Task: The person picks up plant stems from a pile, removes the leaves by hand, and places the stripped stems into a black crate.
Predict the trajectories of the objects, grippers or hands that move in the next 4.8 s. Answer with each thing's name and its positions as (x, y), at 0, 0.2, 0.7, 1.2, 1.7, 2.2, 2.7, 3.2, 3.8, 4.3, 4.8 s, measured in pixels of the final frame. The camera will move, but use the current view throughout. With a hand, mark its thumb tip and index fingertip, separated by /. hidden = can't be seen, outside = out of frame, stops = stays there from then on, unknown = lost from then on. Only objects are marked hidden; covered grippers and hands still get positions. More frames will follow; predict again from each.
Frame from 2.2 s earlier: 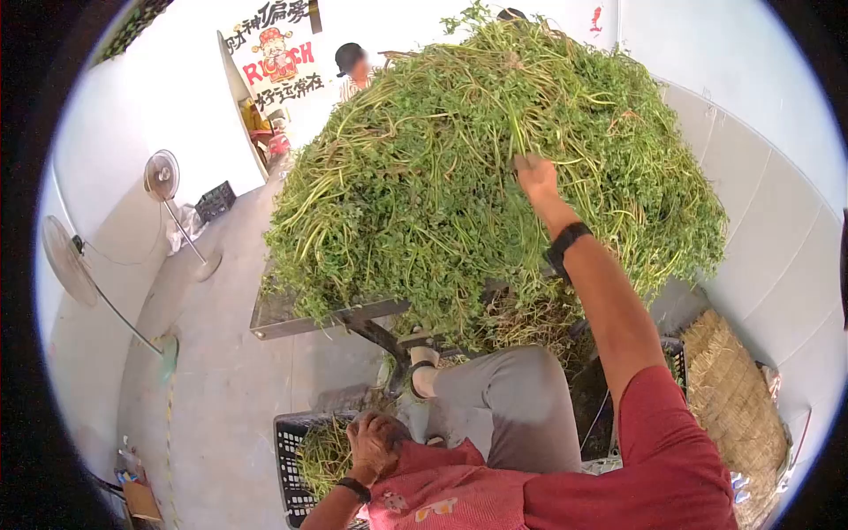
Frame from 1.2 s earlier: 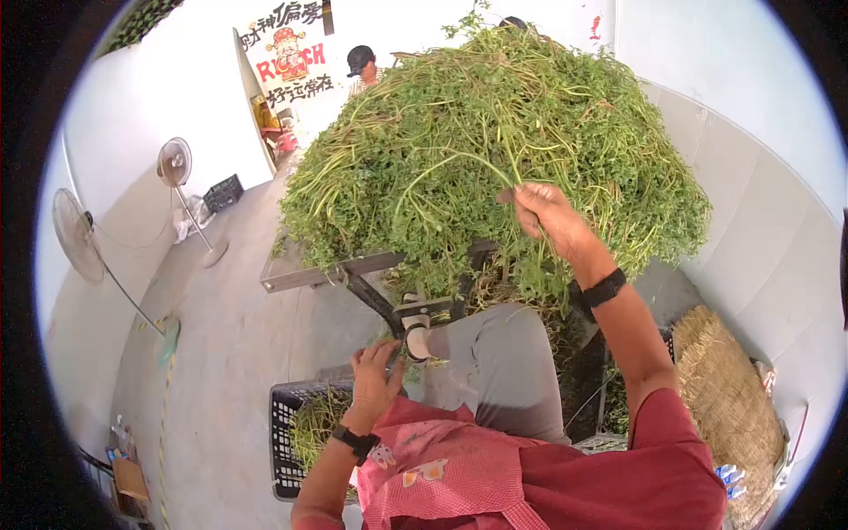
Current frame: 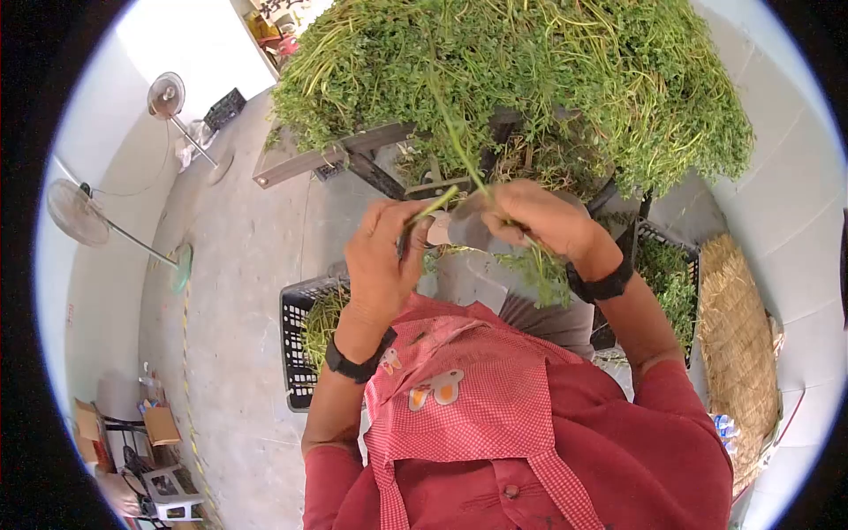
long green leafy stem: (474, 179) (438, 204) (404, 204) (453, 180) (456, 169) (444, 191) (429, 200) (386, 228) (399, 246) (374, 233) (344, 238)
left hand: (427, 221)/(422, 207) (426, 211)/(425, 192) (412, 235)/(425, 223) (441, 276)/(454, 263) (414, 254)/(419, 236) (443, 226)/(457, 211) (430, 227)/(442, 212) (387, 200)/(407, 203) (394, 205)/(409, 208) (375, 225)/(385, 234) (350, 224)/(370, 233)
right hand: (499, 173)/(463, 211) (457, 263)/(445, 251) (449, 235)/(437, 228) (461, 98)/(435, 106) (497, 71)/(477, 79) (451, 126)/(438, 133) (428, 149)/(430, 157) (438, 213)/(438, 194) (405, 300)/(416, 298) (414, 258)/(417, 251) (434, 240)/(429, 241)

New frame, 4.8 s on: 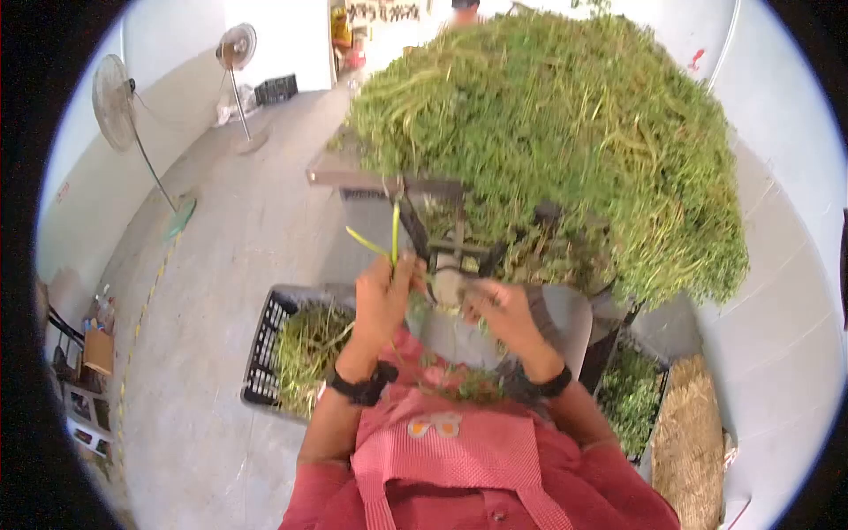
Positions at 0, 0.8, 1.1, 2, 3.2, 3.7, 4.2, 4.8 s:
long green leafy stem: (398, 262) (397, 272) (399, 273) (372, 265) (392, 280) (408, 290) (368, 268) (380, 274)
small sprig of green leaves: hidden (472, 382) (472, 382) (472, 382) (472, 382) (493, 370) (476, 368) (477, 371)
left hand: (411, 253)/(420, 267) (407, 256)/(420, 266) (409, 253)/(420, 268) (339, 231)/(370, 233) (359, 238)/(381, 259) (356, 230)/(360, 256) (298, 230)/(303, 257) (292, 238)/(302, 260)
right hand: (472, 293)/(464, 292) (503, 272)/(496, 272) (491, 286)/(473, 294) (503, 277)/(495, 279) (454, 300)/(451, 289) (472, 285)/(459, 293) (473, 297)/(467, 303) (474, 328)/(462, 336)

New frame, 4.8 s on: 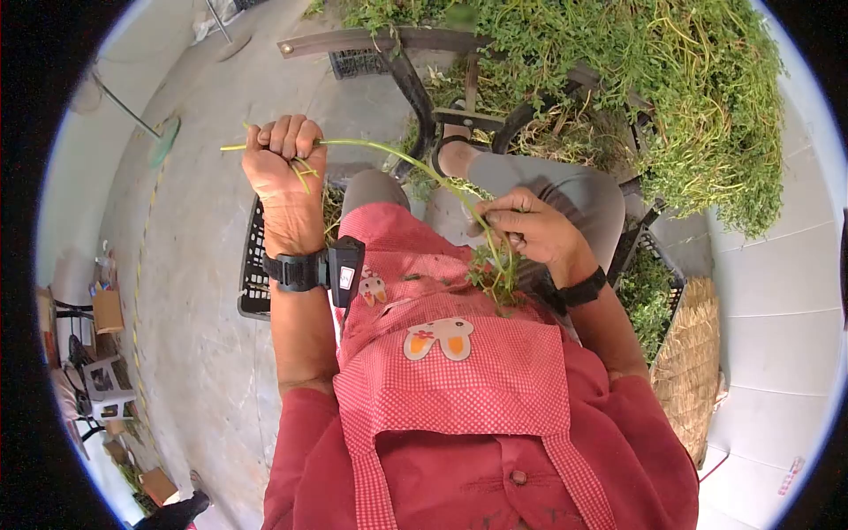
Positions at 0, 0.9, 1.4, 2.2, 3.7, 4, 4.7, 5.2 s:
long green leafy stem: (364, 144) (390, 164) (428, 166) (423, 167) (415, 168) (396, 157) (288, 156) hidden
small sprig of green leaves: (494, 272) (494, 199) (499, 180) (473, 193) hidden hidden hidden hidden
left hand: (251, 120)/(262, 142) (387, 108)/(412, 146) (472, 149)/(474, 154) (460, 142)/(461, 150) (388, 108)/(436, 106) (376, 107)/(429, 110) (297, 141)/(290, 149) (351, 182)/(336, 167)
right hand: (490, 213)/(474, 222) (512, 130)/(508, 142) (486, 115)/(476, 129) (459, 177)/(455, 178) (610, 203)/(614, 185) (450, 226)/(465, 219) (497, 187)/(502, 182) outside/(530, 1)

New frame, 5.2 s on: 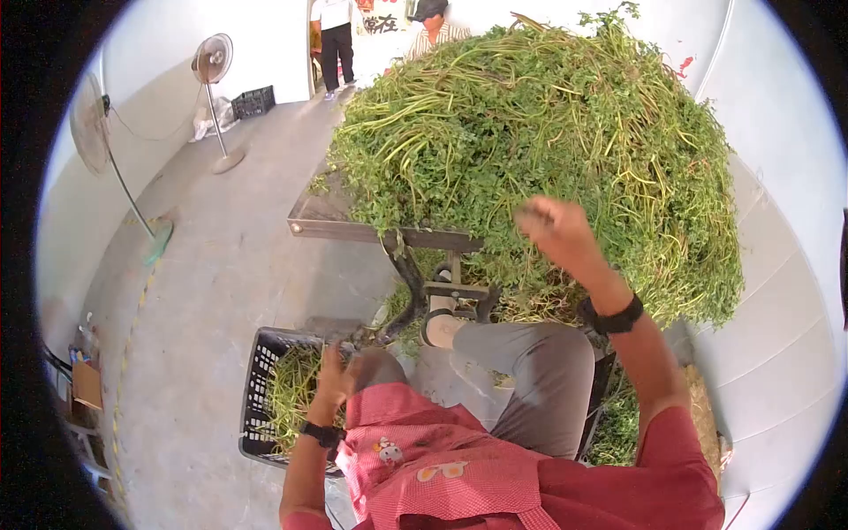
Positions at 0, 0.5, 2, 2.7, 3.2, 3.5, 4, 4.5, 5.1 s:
brownish-green branched stem: hidden hidden hidden hidden (508, 158) (508, 158) (502, 158) (560, 112) (591, 141)
bunch of leafy green stems: hidden (462, 83) (438, 85) (496, 99) (560, 159) (553, 158) stops
left hand: (359, 361)/(342, 342) (406, 393)/(396, 358) (412, 390)/(405, 356) stops
right hand: (519, 221)/(523, 221) (424, 147)/(425, 121) (447, 87)/(457, 75) (516, 125)/(529, 116) (579, 189)/(590, 165) (600, 168)/(607, 157) (502, 176)/(508, 176) (556, 105)/(560, 110) (594, 141)/(585, 141)

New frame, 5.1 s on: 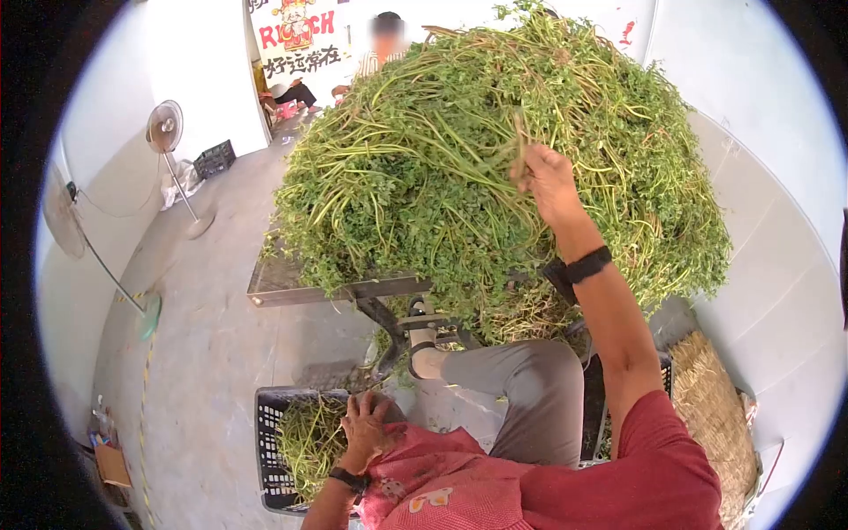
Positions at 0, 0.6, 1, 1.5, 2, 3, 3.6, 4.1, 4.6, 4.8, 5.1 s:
brownish-green branched stem: (522, 148) (565, 179) (630, 133) (540, 281) (483, 377) (448, 414) (453, 424) (417, 448) (407, 446) (410, 450) (414, 453)
left hand: (405, 435)/(391, 405) (404, 437)/(388, 404) (400, 432)/(387, 404) (408, 411)/(399, 389) (424, 424)/(420, 404) (441, 421)/(437, 418) (452, 438)/(448, 430) (409, 431)/(414, 427) (389, 432)/(396, 418) (381, 431)/(396, 420) (383, 428)/(395, 425)
right hand: (525, 148)/(515, 150) (573, 171)/(564, 169) (665, 141)/(652, 132) (569, 260)/(545, 262) (487, 351)/(484, 358) (458, 388)/(447, 383) (457, 418)/(460, 410) (450, 477)/(444, 462) (499, 370)/(495, 365) (538, 345)/(534, 338) (573, 322)/(569, 318)

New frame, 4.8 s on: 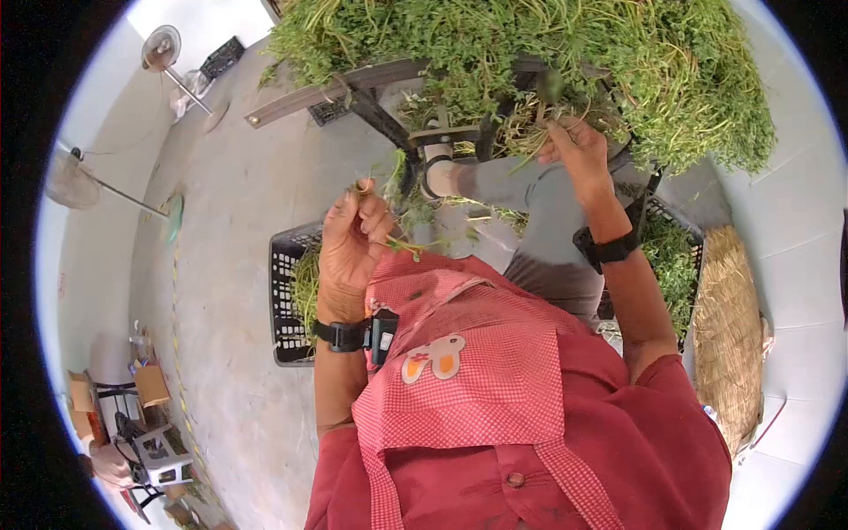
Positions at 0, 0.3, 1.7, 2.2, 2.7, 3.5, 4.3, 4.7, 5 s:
brownish-green branched stem: (384, 225) (390, 231) (421, 232) (423, 241) (420, 223) (418, 225) (401, 221) (408, 233) (406, 227)
left hand: (350, 196)/(369, 185) (354, 196)/(369, 194) (396, 199)/(413, 205) (395, 202)/(411, 207) (406, 197)/(419, 212) (409, 205)/(418, 209) (363, 179)/(374, 185) (365, 184)/(379, 183) (370, 188)/(385, 182)
right hand: (550, 126)/(547, 123) (593, 114)/(590, 112) (472, 164)/(456, 164) (443, 230)/(450, 224) (482, 176)/(465, 172) (483, 176)/(480, 173) (445, 242)/(429, 225) (434, 250)/(425, 241) (450, 208)/(451, 210)

